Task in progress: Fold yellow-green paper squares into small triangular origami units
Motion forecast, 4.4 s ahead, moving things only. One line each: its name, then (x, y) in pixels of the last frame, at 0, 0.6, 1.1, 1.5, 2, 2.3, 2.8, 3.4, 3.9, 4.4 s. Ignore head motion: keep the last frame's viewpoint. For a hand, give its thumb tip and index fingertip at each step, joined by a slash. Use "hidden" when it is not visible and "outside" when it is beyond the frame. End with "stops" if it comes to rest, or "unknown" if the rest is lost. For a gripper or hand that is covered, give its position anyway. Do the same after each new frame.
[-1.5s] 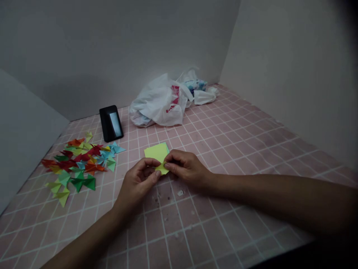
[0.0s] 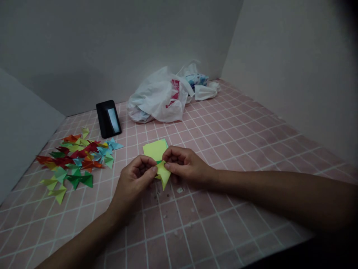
folded yellow-green origami paper: (163, 174) (162, 162) (161, 163) (162, 164) (162, 169) (162, 170) (162, 169) (161, 172) stops
left hand: (160, 166)/(155, 166) (161, 170)/(159, 166) (159, 168)/(158, 171) (157, 169)/(160, 169) (154, 170)/(160, 174) (153, 171)/(159, 176) (157, 166)/(154, 166) (158, 166)/(153, 164) stops
right hand: (163, 167)/(165, 165) (166, 159)/(169, 157) (164, 163)/(168, 162) (164, 164)/(167, 162) (166, 166)/(167, 162) (166, 167)/(167, 163) (167, 170)/(166, 167) (167, 171)/(166, 169) (164, 168)/(166, 166) (164, 169)/(168, 173)

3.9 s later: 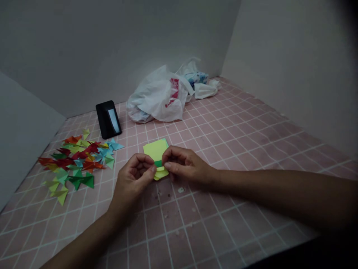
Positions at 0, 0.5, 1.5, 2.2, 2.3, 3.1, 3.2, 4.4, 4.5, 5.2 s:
left hand: (158, 166)/(152, 164) (158, 166)/(153, 162) (161, 167)/(155, 163) (160, 165)/(155, 164) (158, 164)/(155, 164) (160, 169)/(160, 169) (159, 169)/(159, 168) (157, 170)/(159, 170) (157, 170)/(159, 170) (157, 168)/(160, 174)
right hand: (164, 168)/(166, 166) (165, 169)/(168, 173) (165, 170)/(168, 174) (164, 169)/(169, 174) (163, 170)/(167, 173) stops

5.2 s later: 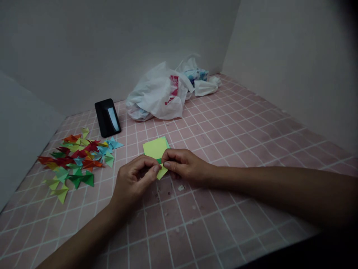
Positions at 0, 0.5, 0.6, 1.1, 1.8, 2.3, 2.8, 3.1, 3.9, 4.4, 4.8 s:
left hand: (157, 166)/(160, 172) (161, 169)/(159, 162) (159, 167)/(159, 166) (157, 168)/(158, 169) (155, 169)/(159, 172) (159, 169)/(160, 167) (158, 168)/(159, 167) (157, 169)/(159, 170) (159, 166)/(161, 167) stops

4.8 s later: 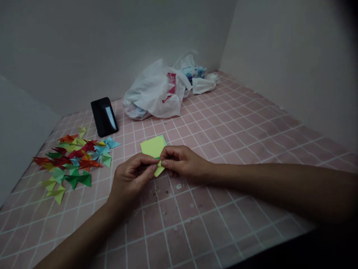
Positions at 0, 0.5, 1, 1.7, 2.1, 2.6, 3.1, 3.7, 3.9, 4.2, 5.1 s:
folded yellow-green origami paper: (159, 169) (157, 168) (157, 170) (158, 159) (159, 159) (159, 161) (160, 161) (158, 159) (157, 157) (158, 160) (160, 166)
left hand: (157, 165)/(159, 165) (156, 165)/(152, 157) (156, 164)/(151, 154) (152, 159)/(154, 157) (157, 160)/(160, 160) (159, 162)/(157, 161) (160, 162)/(157, 160) (158, 164)/(152, 161) (159, 163)/(153, 159) (156, 164)/(156, 163) (160, 165)/(158, 164)

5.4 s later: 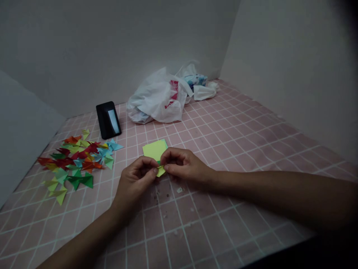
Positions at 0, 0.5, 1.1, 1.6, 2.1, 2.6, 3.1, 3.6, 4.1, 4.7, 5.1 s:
folded yellow-green origami paper: (161, 171) (159, 171) (159, 164) (161, 166) (162, 168) stops
left hand: (159, 169)/(157, 168) (157, 166)/(157, 166) (158, 165)/(156, 160) (161, 167)/(157, 164) (162, 165)/(160, 167) (162, 167)/(159, 169) (161, 165)/(159, 164) (156, 161)/(155, 163) (162, 165)/(160, 170) stops

